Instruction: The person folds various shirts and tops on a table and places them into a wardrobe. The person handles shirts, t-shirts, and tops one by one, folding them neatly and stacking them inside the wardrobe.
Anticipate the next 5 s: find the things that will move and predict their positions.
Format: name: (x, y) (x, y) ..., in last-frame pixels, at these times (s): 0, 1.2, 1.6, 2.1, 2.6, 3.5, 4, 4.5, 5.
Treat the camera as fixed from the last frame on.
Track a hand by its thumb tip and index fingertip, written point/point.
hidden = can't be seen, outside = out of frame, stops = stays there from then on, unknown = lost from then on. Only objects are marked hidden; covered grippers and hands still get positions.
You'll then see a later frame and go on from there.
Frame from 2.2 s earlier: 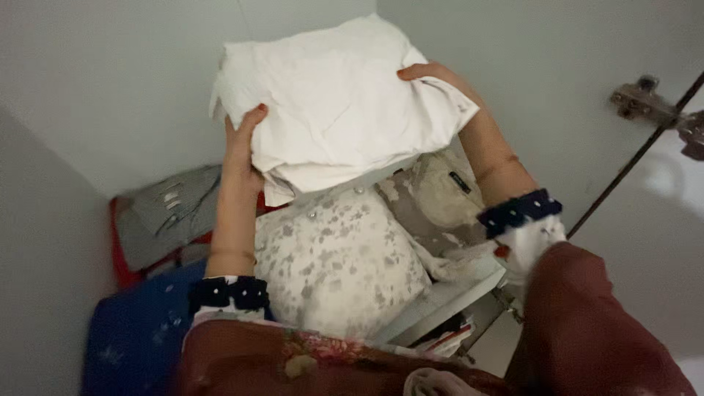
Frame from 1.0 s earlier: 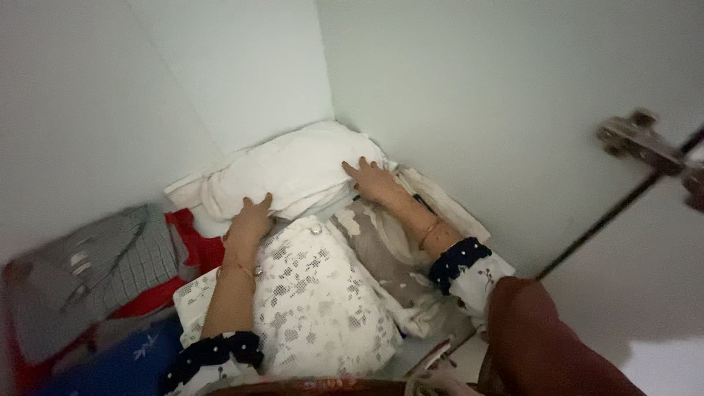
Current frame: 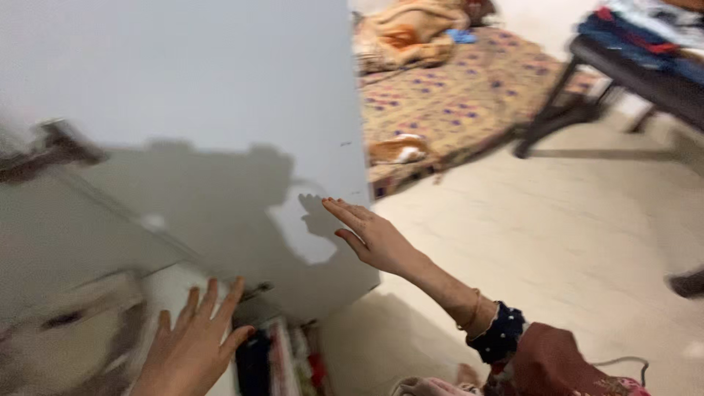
left hand: (250, 322)/(238, 281) (587, 128)/(581, 113) (650, 99)/(652, 87) (669, 64)/(668, 52) outside outside outside outside outside
right hand: (338, 236)/(325, 203) (672, 113)/outside outside outside outside outside outside outside outside

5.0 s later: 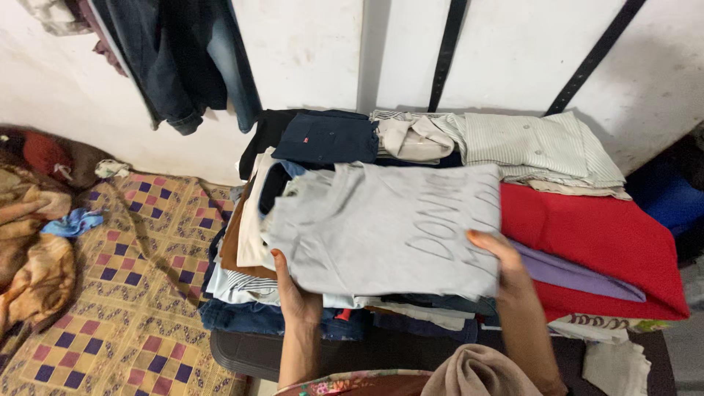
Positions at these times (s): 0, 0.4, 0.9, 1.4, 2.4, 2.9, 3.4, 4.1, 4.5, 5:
folded grey t-shirt stack with lettering: (385, 231) (408, 257) (417, 256) (411, 309) outside hidden hidden hidden hidden hidden
left hand: (283, 256)/(297, 241) (344, 261)/(298, 240) (360, 277)/(324, 254) (367, 374)/(331, 365) outside unknown
right hand: (475, 236)/(458, 227) (492, 270)/(486, 265) (484, 269)/(477, 257) (482, 299)/(469, 272) outside unknown

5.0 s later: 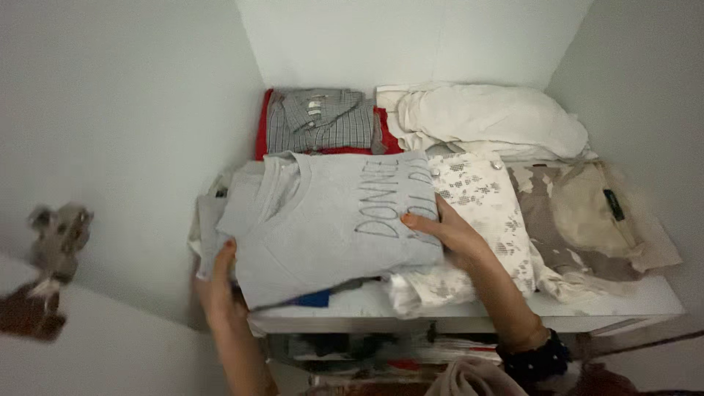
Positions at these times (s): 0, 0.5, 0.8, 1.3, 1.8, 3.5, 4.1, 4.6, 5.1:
folded grey t-shirt stack with lettering: (321, 223) (323, 196) (439, 52) (481, 114) (478, 112) hidden hidden hidden hidden
left hand: (232, 247)/(216, 241) (229, 188)/(214, 169) (347, 53)/(310, 48) (415, 126)/(398, 131) (401, 123)/(391, 126) unknown
right hand: (406, 219)/(417, 197) (435, 190)/(457, 161) (561, 39)/(584, 7) (548, 101)/(558, 94) (539, 87)/(563, 82) unknown

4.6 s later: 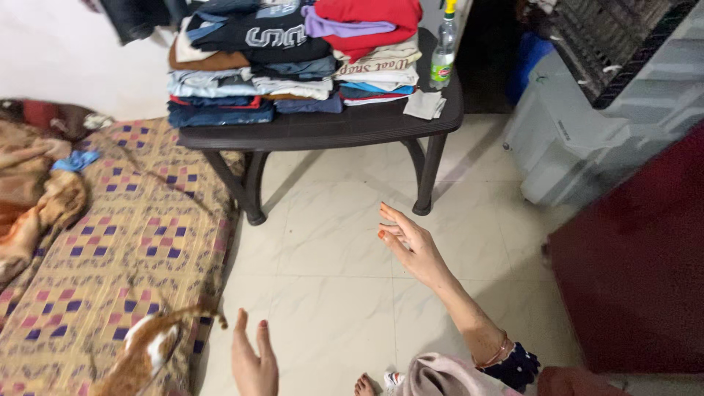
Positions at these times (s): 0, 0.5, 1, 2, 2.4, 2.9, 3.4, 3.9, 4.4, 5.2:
folded red and lavender tops: (363, 22) (363, 22) (363, 22) (366, 39) (366, 37) (366, 33) (366, 41) (345, 31) (263, 94) (269, 224)
left hand: (261, 324)/(239, 312) (322, 185)/(297, 167) (324, 124)/(295, 96) (336, 30)/(330, 40) (338, 16)/(320, 34) (339, 2)/(327, 11) (335, 32)/(326, 37) (311, 37)/(301, 40) (245, 126)/(240, 126) (309, 259)/(300, 280)
right hand: (384, 235)/(383, 206) (400, 145)/(409, 120) (390, 74)/(395, 65) (408, 9)/(415, 23) (402, 10)/(408, 21) (399, 11)/(406, 16) (405, 29)/(410, 28) (392, 22)/(395, 16) (313, 56)/(307, 49) (264, 166)/(244, 175)

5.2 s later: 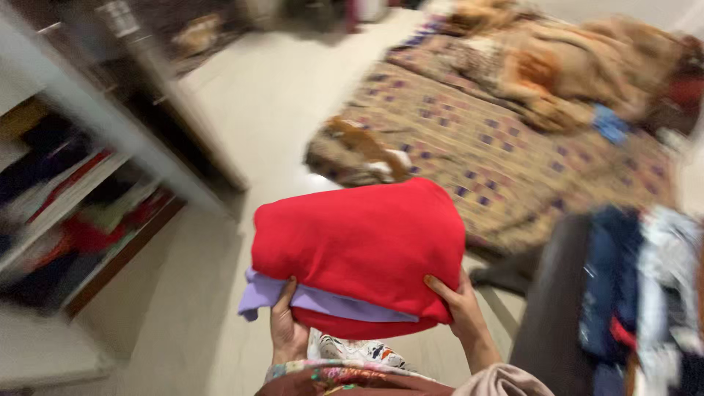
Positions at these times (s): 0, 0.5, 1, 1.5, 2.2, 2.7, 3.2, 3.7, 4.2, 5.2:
folded red and lavender tops: (357, 259) (221, 295) (61, 300) outside outside outside outside outside stops
left hand: (293, 281)/(288, 266) (156, 351)/(150, 339) (4, 376)/(5, 370) outside outside outside outside outside outside outside
right hand: (428, 278)/(433, 253) (280, 271)/(282, 248) (113, 253)/(122, 231) (13, 190)/(31, 173) outside outside outside outside outside outside

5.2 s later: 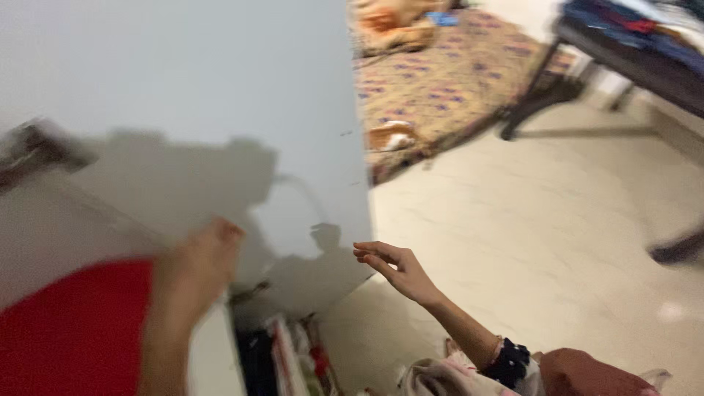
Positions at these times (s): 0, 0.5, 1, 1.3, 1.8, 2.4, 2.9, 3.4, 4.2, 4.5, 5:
folded cream top: hidden outside outside outside outside outside outside outside outside (660, 118) (610, 243)
left hand: (230, 239)/(227, 235) (594, 209)/(592, 198) (630, 159)/(628, 163) (681, 121)/(679, 128) outside outside outside outside outside/(698, 97) (661, 147)/(645, 151) (647, 284)/(632, 294)
right hand: (368, 259)/(357, 247) (654, 204)/(632, 198) outside outside outside outside outside outside outside outside/(695, 73) (629, 192)/(585, 177)

